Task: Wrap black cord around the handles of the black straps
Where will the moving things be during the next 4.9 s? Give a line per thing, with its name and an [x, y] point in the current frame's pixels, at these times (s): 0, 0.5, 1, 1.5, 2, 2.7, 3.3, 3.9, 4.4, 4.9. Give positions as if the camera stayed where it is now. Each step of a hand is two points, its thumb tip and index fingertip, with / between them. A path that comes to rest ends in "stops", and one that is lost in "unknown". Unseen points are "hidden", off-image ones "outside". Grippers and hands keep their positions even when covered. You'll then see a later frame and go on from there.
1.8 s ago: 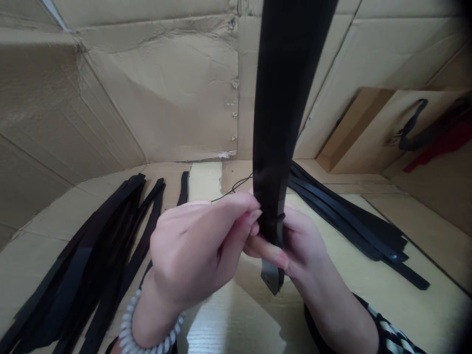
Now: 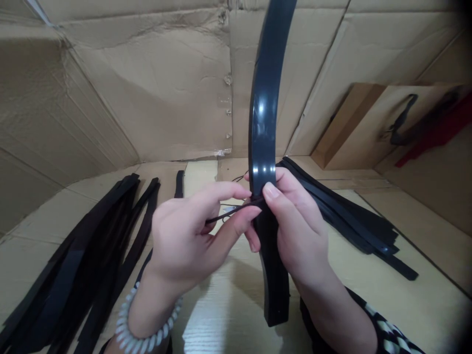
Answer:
long glossy black strap: [264, 108] [268, 108] [258, 104] [262, 105] [276, 104] [278, 103] [292, 103] [282, 106] [259, 108] [242, 116]
thin black cord: [240, 207] [246, 210] [251, 207] [253, 208] [262, 209] [263, 205] [260, 212] [260, 210] [248, 216] [245, 222]
left hand: [254, 213]/[250, 200] [250, 202]/[255, 223] [258, 205]/[249, 209] [258, 205]/[248, 212] [263, 206]/[255, 214] [262, 205]/[262, 212] [264, 215]/[269, 206] [255, 211]/[275, 210] [238, 219]/[259, 225] [227, 225]/[243, 224]
right hand: [263, 180]/[253, 187] [269, 193]/[249, 193] [265, 188]/[240, 168] [256, 199]/[241, 161] [263, 201]/[252, 169] [262, 202]/[255, 159] [275, 187]/[263, 166] [272, 192]/[254, 176] [265, 199]/[244, 186] [254, 207]/[232, 198]

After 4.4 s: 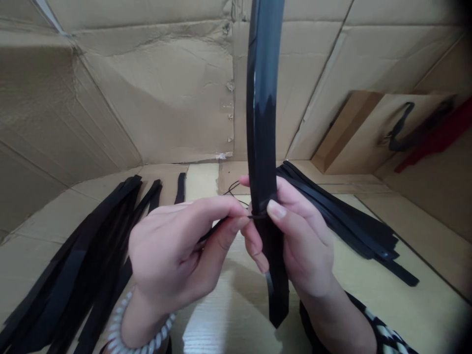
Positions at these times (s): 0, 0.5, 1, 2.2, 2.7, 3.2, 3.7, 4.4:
long glossy black strap: [262, 118] [246, 124] [247, 123] [197, 153] [167, 129] [196, 105] [192, 111] [155, 138]
thin black cord: [251, 216] [248, 222] [248, 221] [238, 227] [234, 202] [236, 196] [229, 198] [220, 215]
left hand: [241, 219]/[261, 225] [231, 224]/[246, 224] [245, 219]/[238, 226] [262, 241]/[247, 205] [232, 199]/[217, 164] [225, 204]/[231, 195] [228, 195]/[216, 196] [218, 216]/[219, 194]
right hand: [266, 201]/[247, 189] [256, 208]/[236, 200] [266, 210]/[234, 192] [255, 210]/[222, 226] [238, 222]/[238, 195] [247, 205]/[257, 176] [248, 208]/[261, 192] [232, 234]/[224, 204]

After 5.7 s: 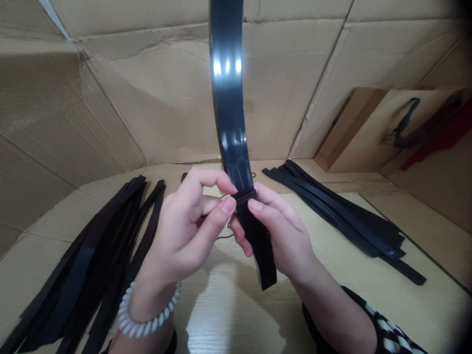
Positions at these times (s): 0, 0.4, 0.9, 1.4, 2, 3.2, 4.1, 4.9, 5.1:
long glossy black strap: [229, 113] [224, 117] [226, 126] [236, 128] [245, 124] [243, 128] [232, 125] [200, 146] [180, 129]
thin black cord: [236, 200] [249, 202] [237, 213] [239, 211] [244, 205] [244, 212] [242, 219] [245, 214] [242, 199]
left hand: [233, 203]/[235, 196] [235, 218]/[250, 217] [236, 217]/[226, 210] [237, 213]/[219, 213] [242, 209]/[246, 204] [241, 217]/[252, 220] [241, 210]/[249, 169] [245, 208]/[242, 185] [243, 199]/[234, 180]
right hand: [244, 196]/[237, 211] [243, 201]/[240, 225] [256, 200]/[242, 222] [257, 192]/[238, 215] [261, 187]/[242, 212] [251, 201]/[242, 216] [236, 235]/[242, 230] [253, 199]/[243, 217] [247, 199]/[238, 212]

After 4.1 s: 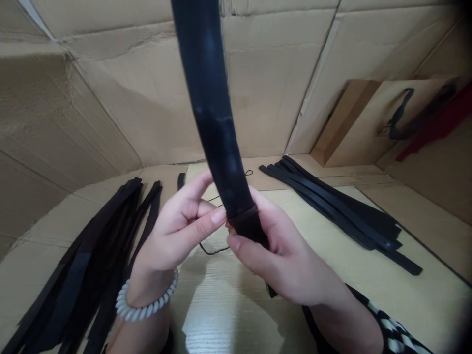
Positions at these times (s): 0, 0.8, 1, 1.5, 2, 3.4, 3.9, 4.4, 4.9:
long glossy black strap: [214, 123] [182, 147] [159, 130] [165, 116] [189, 109] [210, 119] [207, 125] [216, 119] [205, 103]
thin black cord: [229, 220] [231, 215] [229, 199] [226, 202] [225, 198] [223, 201] [225, 209] [226, 215] [244, 212]
left hand: [227, 211]/[234, 168] [232, 208]/[228, 185] [230, 199]/[220, 180] [216, 201]/[195, 194] [225, 205]/[203, 198] [220, 200]/[208, 221] [223, 205]/[204, 225] [211, 175]/[224, 180] [127, 161]/[105, 148]
right hand: [223, 236]/[230, 230] [239, 199]/[232, 217] [234, 199]/[226, 212] [222, 207]/[224, 214] [227, 188]/[225, 214] [232, 183]/[223, 218] [230, 187]/[227, 214] [234, 183]/[228, 198] [256, 166]/[273, 177]

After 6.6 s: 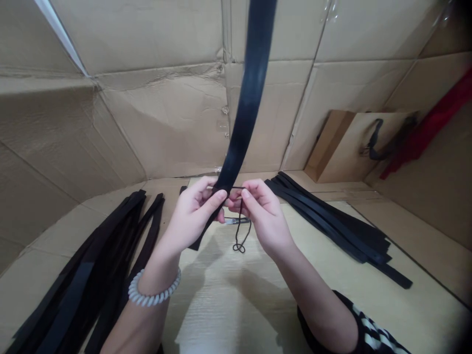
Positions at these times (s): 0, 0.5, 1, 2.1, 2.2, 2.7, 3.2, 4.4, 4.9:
long glossy black strap: [247, 113] [250, 125] [265, 147] [296, 197] [296, 192] [305, 183] [301, 195] [292, 230] [306, 248]
thin black cord: [241, 205] [237, 210] [237, 216] [242, 221] [242, 222] [251, 215] [248, 216] [237, 226] [261, 236]
left hand: [230, 191]/[228, 191] [224, 200]/[225, 198] [226, 210]/[223, 198] [244, 230]/[235, 200] [239, 232]/[240, 218] [232, 211]/[239, 199] [242, 216]/[228, 219] [252, 241]/[228, 224] [257, 252]/[253, 223]
right hand: [240, 188]/[240, 193] [233, 205]/[235, 217] [239, 227]/[236, 235] [244, 211]/[265, 247] [243, 212]/[263, 246] [263, 199]/[266, 224] [250, 207]/[250, 223] [242, 240]/[233, 214] [264, 223]/[261, 227]

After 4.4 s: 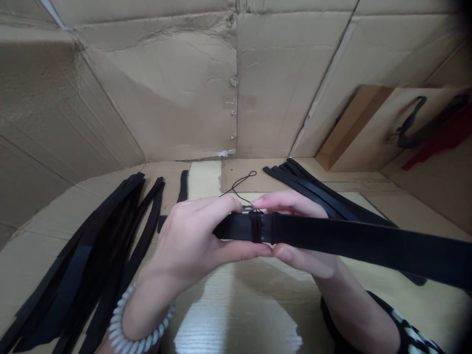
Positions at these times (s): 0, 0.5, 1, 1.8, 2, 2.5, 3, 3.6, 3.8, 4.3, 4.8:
long glossy black strap: [347, 239] [360, 262] [370, 259] [352, 249] [352, 247] [346, 238] [342, 242] [332, 242] [332, 244] [314, 193] [320, 193]
thin black cord: [257, 224] [289, 240] [301, 239] [298, 235] [296, 235] [283, 229] [273, 232] [266, 236] [272, 235] [240, 212] [244, 212]
left hand: [277, 245]/[242, 220] [283, 260]/[274, 219] [286, 261]/[276, 229] [262, 244]/[262, 226] [260, 242]/[259, 227] [254, 239]/[251, 221] [253, 243]/[258, 218] [248, 241]/[252, 219] [249, 244]/[253, 219] [243, 218]/[233, 195] [253, 223]/[240, 196]
right hand: [266, 246]/[253, 209] [293, 222]/[290, 228] [303, 221]/[299, 225] [346, 220]/[310, 216] [344, 223]/[306, 216] [298, 208]/[289, 213] [283, 194]/[253, 210] [287, 209]/[282, 224] [274, 212]/[266, 220] [247, 218]/[247, 211] [245, 221]/[246, 226]

